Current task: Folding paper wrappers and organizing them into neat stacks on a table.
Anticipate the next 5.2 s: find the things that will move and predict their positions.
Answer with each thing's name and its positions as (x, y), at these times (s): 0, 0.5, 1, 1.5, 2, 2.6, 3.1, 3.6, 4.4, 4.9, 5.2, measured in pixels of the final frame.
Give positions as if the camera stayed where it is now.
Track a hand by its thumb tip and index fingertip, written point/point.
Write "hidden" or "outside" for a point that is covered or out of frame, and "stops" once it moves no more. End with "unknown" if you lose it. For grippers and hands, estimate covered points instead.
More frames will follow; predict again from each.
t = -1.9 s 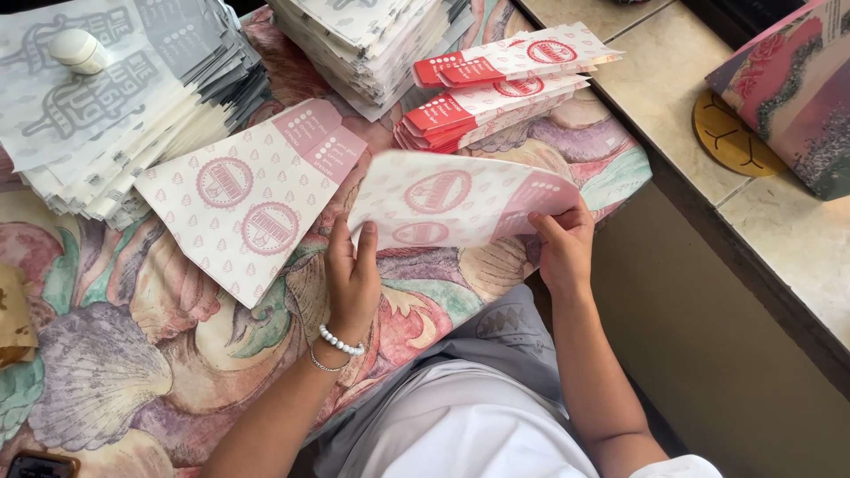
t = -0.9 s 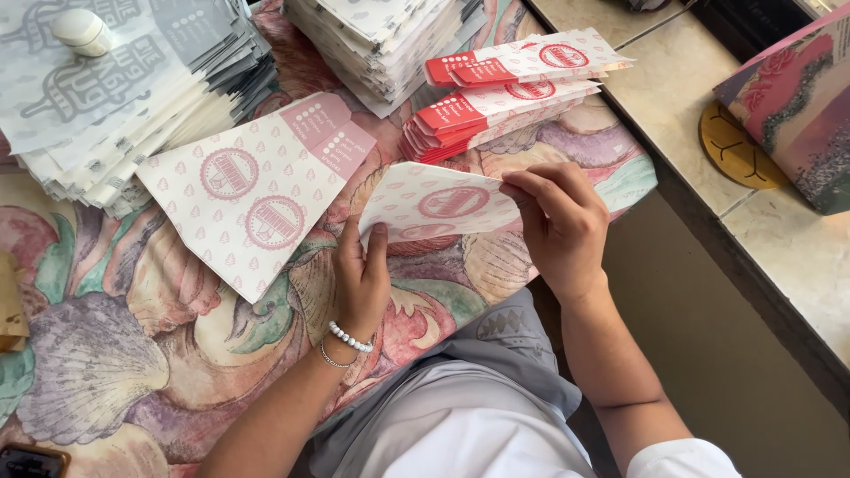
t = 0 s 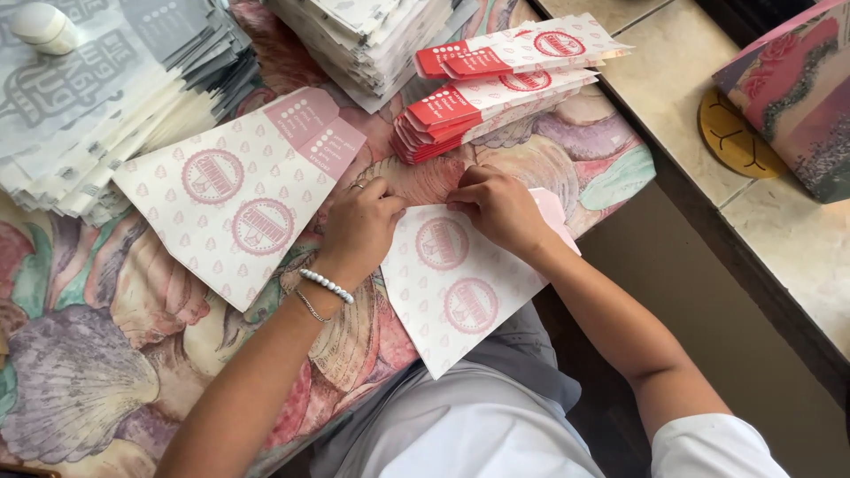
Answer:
left hand: (400, 213)/(405, 210) (393, 212)/(399, 215) (389, 210)/(399, 213) (384, 210)/(396, 211) (391, 218)/(400, 219) (402, 223)/(418, 211) (392, 218)/(405, 213) (398, 224)/(407, 215) (393, 238)/(421, 214) (407, 240)/(424, 214) (434, 245)/(447, 205)
right hand: (451, 203)/(445, 200) (455, 204)/(451, 204) (455, 203)/(453, 206) (475, 211)/(458, 211) (467, 214)/(436, 216) (468, 213)/(437, 218) (492, 192)/(462, 199) (520, 196)/(500, 193) (521, 210)/(511, 210) (531, 207)/(479, 204) (532, 209)/(501, 200)

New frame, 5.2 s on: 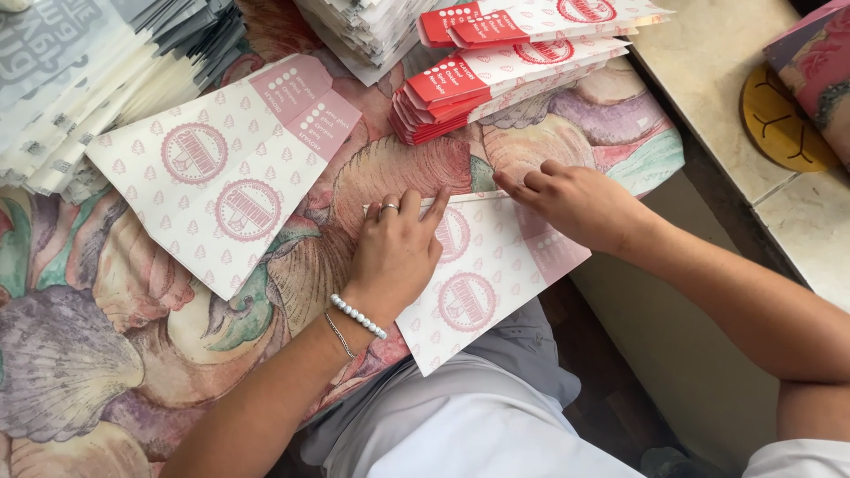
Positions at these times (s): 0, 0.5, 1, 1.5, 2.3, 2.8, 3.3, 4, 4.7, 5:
left hand: (430, 234)/(446, 191) (434, 239)/(449, 197) (446, 231)/(479, 190) (445, 234)/(478, 197) (462, 229)/(487, 194) (464, 228)/(494, 191) (457, 228)/(487, 189) (465, 228)/(495, 191) (475, 228)/(483, 183) (469, 205)/(477, 201)
right hand: (541, 197)/(506, 187) (540, 203)/(493, 194) (538, 200)/(536, 197) (540, 199)/(532, 194) (546, 203)/(545, 203) (533, 212)/(516, 196) (542, 225)/(508, 192) (546, 225)/(529, 199) (613, 187)/(601, 133) (642, 205)/(650, 160)

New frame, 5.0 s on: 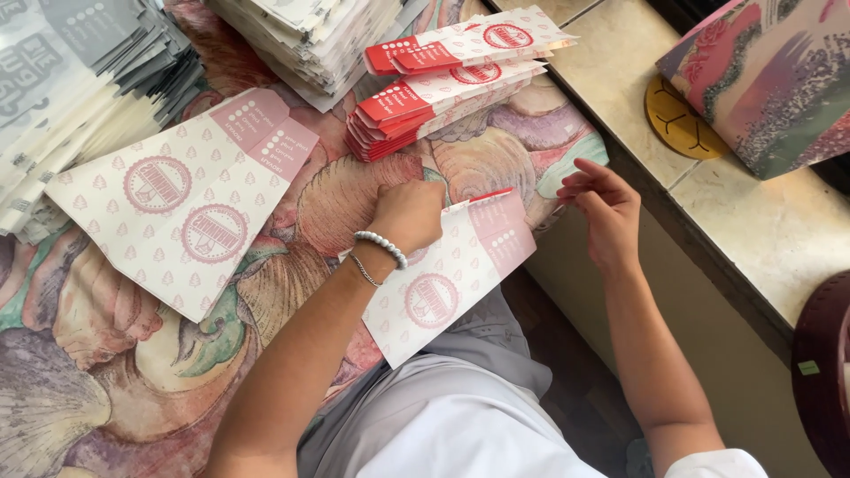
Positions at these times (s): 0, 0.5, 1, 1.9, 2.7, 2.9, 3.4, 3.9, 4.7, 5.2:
red and white paper wrapper: (438, 263) (454, 187) (432, 196) (427, 224) (447, 237) (456, 238) (449, 234) (448, 243) stops
left hand: (429, 216)/(435, 212) (398, 200)/(383, 204) (403, 238)/(395, 232) (340, 233)/(343, 226) (355, 279)/(360, 275) (367, 298)/(373, 294) (373, 299)/(374, 298) (371, 299)/(370, 300) (378, 300)/(379, 296) (378, 301)/(379, 295)
right hand: (578, 201)/(578, 161) (527, 242)/(527, 126) (475, 172)/(496, 186) (397, 201)/(385, 168) (390, 313)/(374, 303) (391, 321)/(369, 309) (410, 295)/(398, 290) (406, 290)/(403, 289) (421, 285)/(415, 287) (434, 282)/(433, 280)

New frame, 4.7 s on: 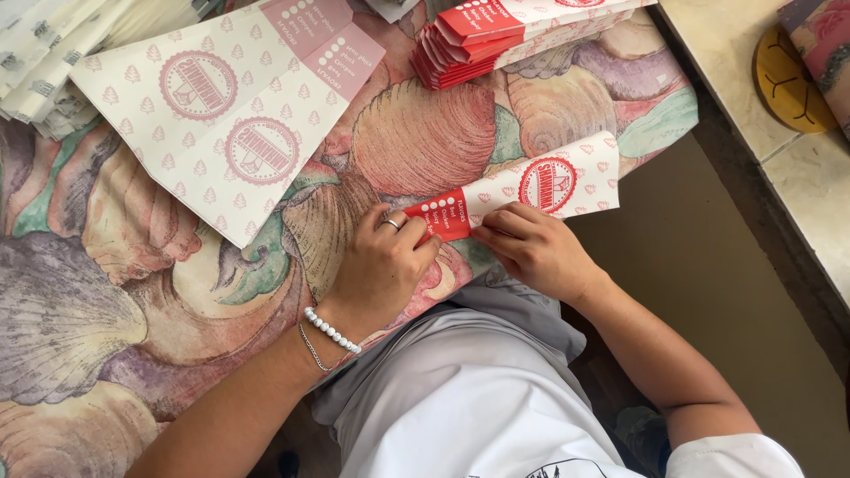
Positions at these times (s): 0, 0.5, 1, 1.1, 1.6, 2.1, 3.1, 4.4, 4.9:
red and white paper wrapper: (518, 193) (520, 192) (518, 191) (519, 191) (522, 192) (522, 191) (509, 173) (508, 173) (513, 166)
left hand: (434, 245)/(435, 242) (433, 247)/(435, 241) (425, 238)/(431, 224) (423, 241)/(433, 224) (430, 242)/(433, 223) (435, 246)/(443, 226) (427, 229)/(431, 214) (416, 231)/(437, 212) (422, 233)/(442, 210)
right hand: (486, 234)/(477, 236) (499, 232)/(497, 231) (515, 232)/(511, 229) (517, 232)/(514, 228) (518, 233)/(513, 230) (527, 231)/(523, 226) (543, 203)/(540, 200) (561, 193)/(561, 190) (453, 184)/(445, 170)

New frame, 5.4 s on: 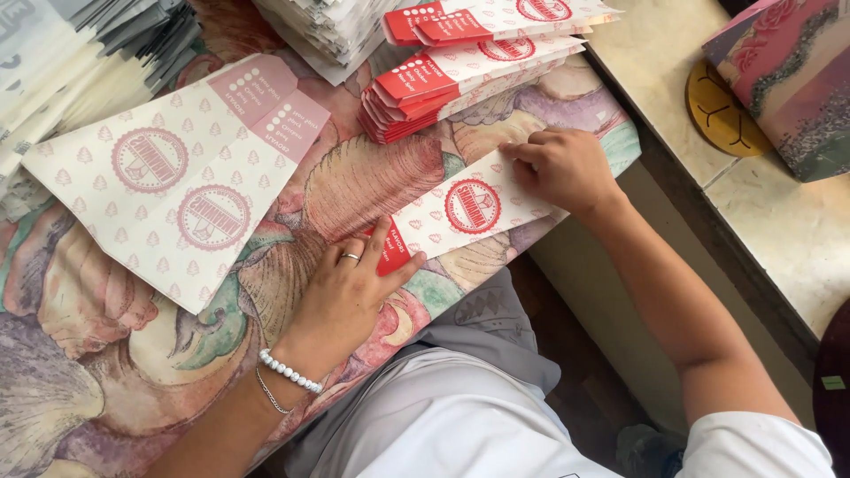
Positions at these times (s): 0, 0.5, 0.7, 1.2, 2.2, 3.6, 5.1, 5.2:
left hand: (380, 287)/(416, 255) (387, 285)/(427, 257) (385, 286)/(424, 259) (389, 285)/(422, 261) (402, 259)/(425, 241) (363, 278)/(382, 260) (412, 299)/(401, 224) (411, 284)/(407, 217)
right hand: (521, 160)/(511, 159) (500, 237)/(490, 239) (525, 227)/(513, 227) (482, 242)/(470, 243) (467, 217)/(448, 198) (528, 233)/(498, 208) (521, 67)/outside (499, 114)/outside

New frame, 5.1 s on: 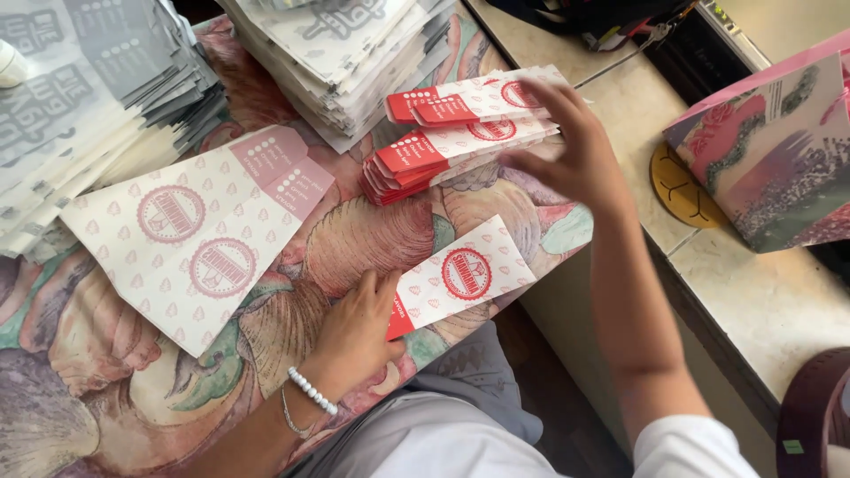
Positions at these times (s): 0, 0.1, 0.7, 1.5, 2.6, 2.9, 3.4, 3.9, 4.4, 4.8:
red and white paper wrapper: (449, 281) (454, 277) (462, 255) (443, 224) hidden hidden hidden hidden hidden hidden
bunch of folded red and white wrappers: (467, 129) (467, 129) (472, 123) (461, 84) (511, 142) (518, 149) (515, 171) (496, 170) (494, 176) (489, 190)
left hand: (402, 350)/(396, 279) (401, 335)/(401, 273) (407, 299)/(411, 241) (405, 220)/(408, 214) (550, 174)/(494, 113) (541, 177)/(498, 110) (542, 220)/(498, 121) (506, 212)/(479, 178) (491, 226)/(473, 205) (484, 238)/(461, 217)
right hand: (502, 161)/(518, 80) (485, 191)/(453, 54) (458, 176)/(421, 124) (441, 126)/(474, 76) (634, 148)/(556, 74) (534, 152)/(548, 109) (539, 199)/(560, 147) (511, 208)/(500, 179) (506, 217)/(504, 201) (491, 225)/(482, 204)

